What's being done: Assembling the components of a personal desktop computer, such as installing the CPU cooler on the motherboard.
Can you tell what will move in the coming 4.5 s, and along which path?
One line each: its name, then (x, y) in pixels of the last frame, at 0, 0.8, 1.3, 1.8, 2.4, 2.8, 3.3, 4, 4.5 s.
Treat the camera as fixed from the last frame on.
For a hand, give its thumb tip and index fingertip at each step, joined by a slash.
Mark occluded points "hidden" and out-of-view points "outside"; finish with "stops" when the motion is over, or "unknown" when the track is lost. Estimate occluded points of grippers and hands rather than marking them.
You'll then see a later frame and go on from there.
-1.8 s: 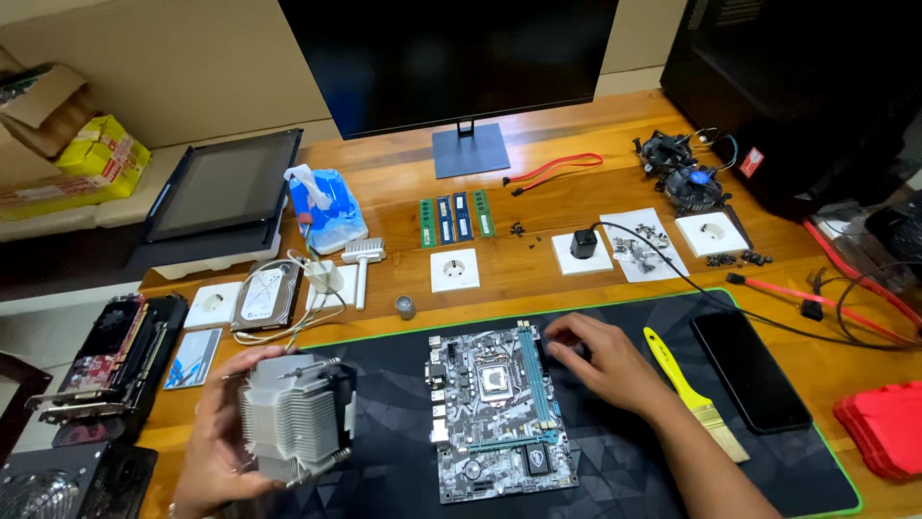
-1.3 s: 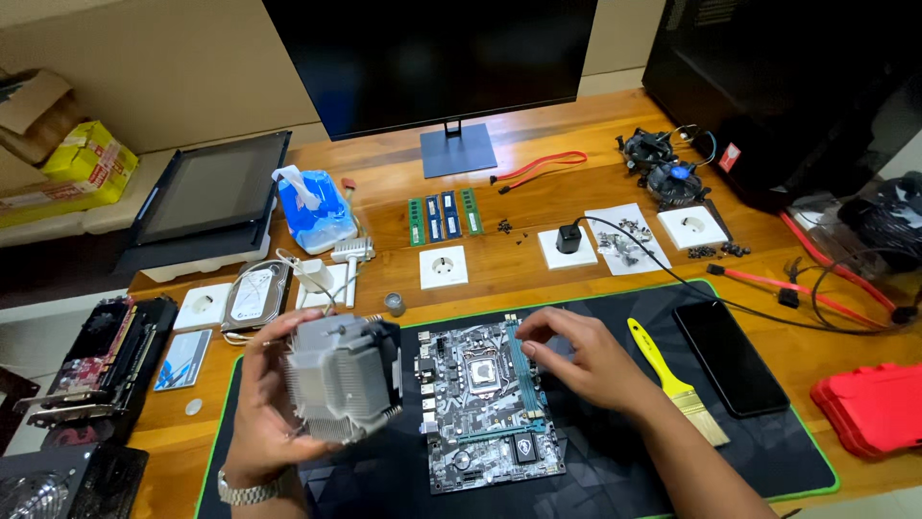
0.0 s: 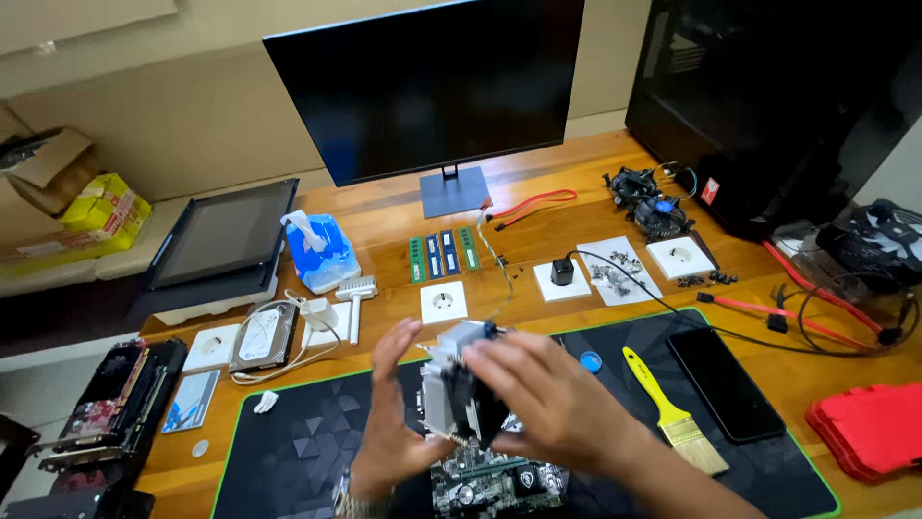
CPU cooler with black fan and aluminium heatsink: (464, 386) (457, 420) (476, 405) (472, 378) (485, 372) (516, 370) (521, 353) (518, 329) (499, 350)
left hand: (469, 431)/(414, 338) (453, 472)/(416, 364) (480, 453)/(444, 356) (491, 430)/(416, 366) (510, 421)/(437, 385) (411, 376)/(404, 359) (437, 342)/(430, 364) (448, 348)/(448, 357) (439, 361)/(441, 357)
right hand: (480, 449)/(473, 356) (491, 475)/(486, 353) (502, 444)/(473, 354) (518, 399)/(483, 324) (493, 426)/(470, 329) (538, 423)/(484, 333) (544, 396)/(488, 319) (530, 366)/(495, 296) (506, 382)/(481, 321)

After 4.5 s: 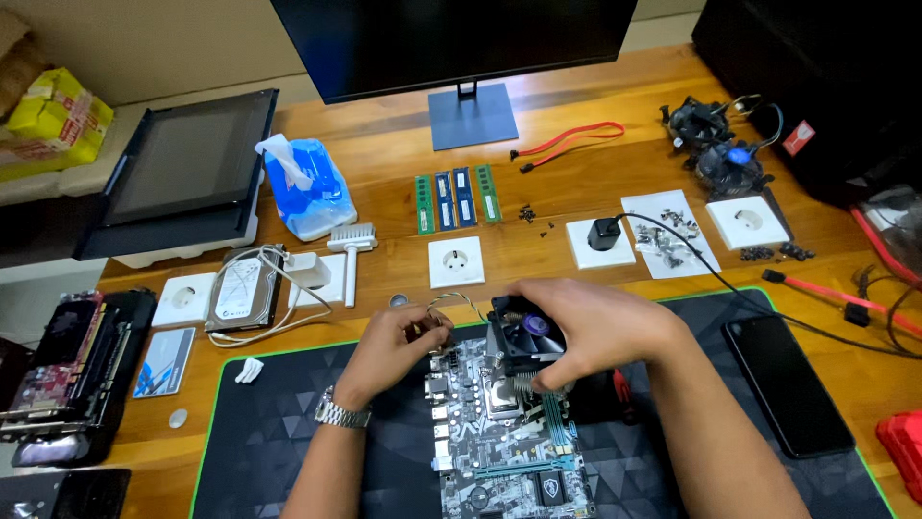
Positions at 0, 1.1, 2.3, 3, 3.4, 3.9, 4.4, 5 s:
CPU cooler with black fan and aluminium heatsink: (526, 340) (547, 301) (604, 263) (593, 266) (594, 268) (603, 274) (629, 287) (607, 303)
left hand: (448, 335)/(450, 330) (437, 358)/(432, 339) (427, 384)/(422, 374) (428, 399)/(431, 381) (427, 398)/(429, 383) (426, 370)/(429, 355) (432, 353)/(434, 345) (425, 337)/(430, 329)
right hand: (536, 386)/(504, 297) (556, 343)/(530, 264) (603, 312)/(591, 217) (596, 313)/(578, 221) (595, 310)/(575, 222) (616, 307)/(574, 225) (684, 310)/(590, 230) (643, 338)/(568, 250)

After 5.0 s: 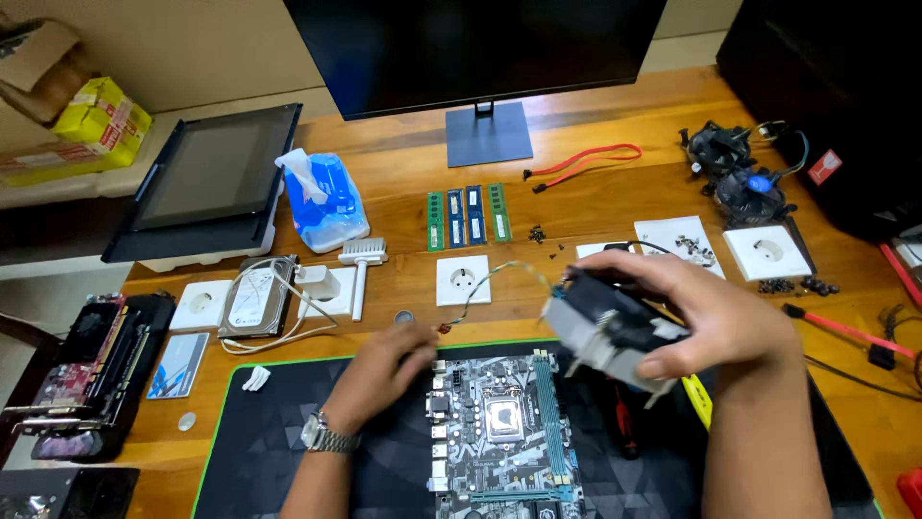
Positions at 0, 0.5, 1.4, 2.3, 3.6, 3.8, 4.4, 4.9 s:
CPU cooler with black fan and aluminium heatsink: (612, 332) (544, 347) (531, 344) (533, 336) stops
left hand: (432, 352)/(438, 344) (451, 358)/(452, 357) (465, 356)/(464, 354) (451, 348)/(453, 341) (465, 353)/(462, 350) (464, 356)/(460, 353) (456, 363)/(459, 358) (455, 367)/(458, 358)
right hand: (647, 370)/(576, 275) (555, 391)/(513, 307) (537, 390)/(510, 309) (528, 370)/(515, 305) (534, 372)/(520, 300) (531, 373)/(517, 301) (533, 375)/(518, 300) (531, 379)/(521, 311)

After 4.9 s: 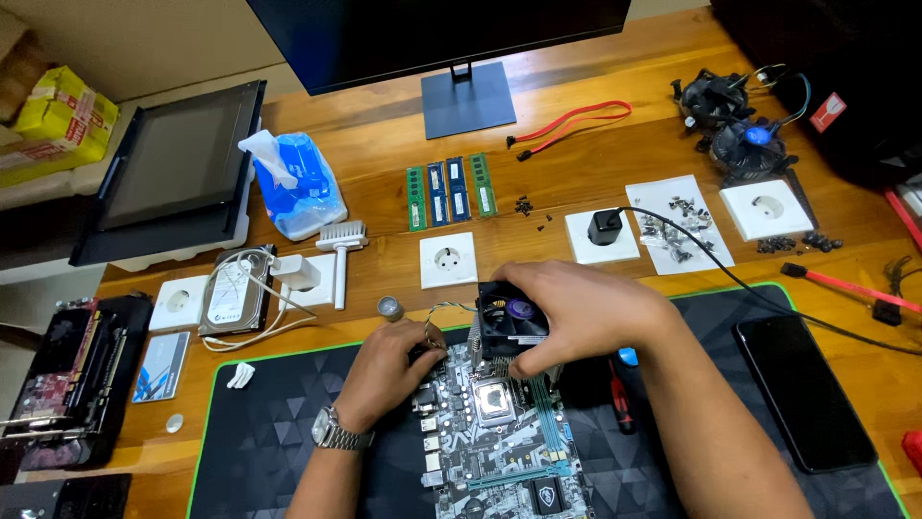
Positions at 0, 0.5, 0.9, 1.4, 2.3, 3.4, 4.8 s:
CPU cooler with black fan and aluminium heatsink: (511, 323) (511, 324) (512, 325) (502, 332) (499, 333) stops
grey camouflage motherboard: (498, 431) (503, 430) (509, 430) stops
left hand: (440, 355)/(443, 347) (440, 379)/(435, 363) (441, 360)/(437, 363) (433, 369)/(439, 360) (429, 376)/(425, 387) (432, 366)/(419, 384) (428, 378)/(435, 376)
right hand: (512, 372)/(502, 296) (516, 371)/(494, 297) (513, 374)/(494, 292) (512, 381)/(497, 307) (512, 383)/(495, 310) (508, 386)/(492, 313) (503, 386)/(485, 306)

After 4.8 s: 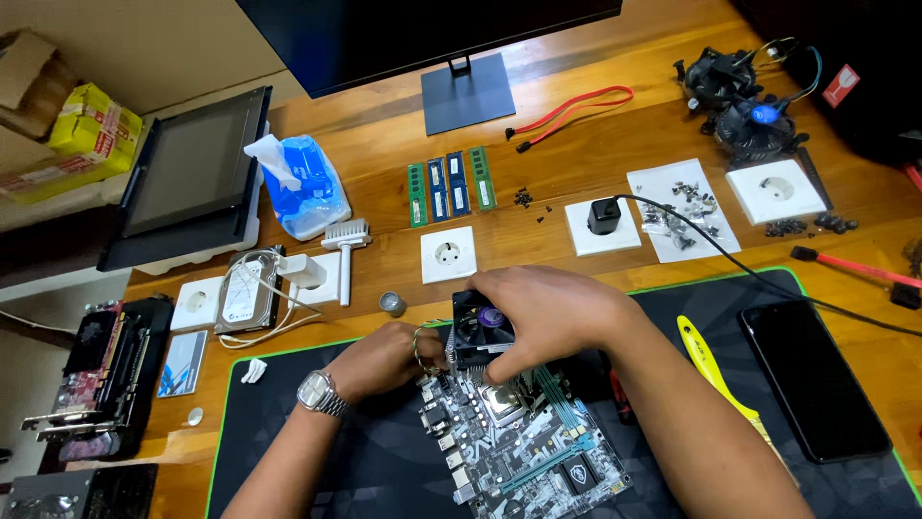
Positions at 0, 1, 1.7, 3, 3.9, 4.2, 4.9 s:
CPU cooler with black fan and aluminium heatsink: (484, 330) (485, 324) (487, 321) (466, 307) (463, 312) (465, 295) (461, 285)
grey camouflage motherboard: (516, 424) (512, 425) (489, 422) (495, 437) stops
left hand: (429, 372)/(435, 369) (480, 504)/(410, 366) (422, 462)/(413, 342) (395, 341)/(404, 317) (404, 381)/(414, 357) (411, 459)/(419, 347) (426, 457)/(421, 355)
right hand: (491, 378)/(477, 300) (495, 368)/(486, 303) (496, 369)/(496, 306) (452, 302)/(448, 281) (463, 318)/(435, 292) (458, 285)/(450, 280) (447, 317)/(458, 322)

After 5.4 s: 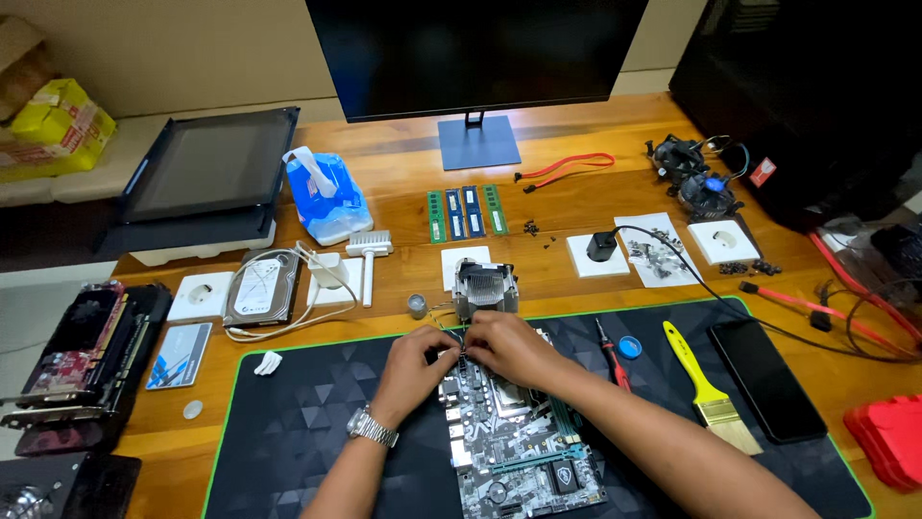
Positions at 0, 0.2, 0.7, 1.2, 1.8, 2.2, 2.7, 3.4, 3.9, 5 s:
left hand: (459, 352)/(460, 348) (456, 353)/(458, 348) (458, 350)/(447, 341) (453, 345)/(451, 354) (452, 354)/(450, 353) (453, 357)/(449, 357) (456, 356)/(451, 355) (454, 359)/(451, 357) (453, 349)/(448, 357) (450, 345)/(441, 351)
right hand: (470, 353)/(475, 351) (469, 351)/(475, 352) (473, 349)/(477, 352) (475, 340)/(471, 345) (466, 341)/(469, 348) (463, 342)/(470, 348) (469, 347)/(469, 348) (466, 347)/(468, 349) (465, 352)/(466, 349) (491, 306)/(489, 309)

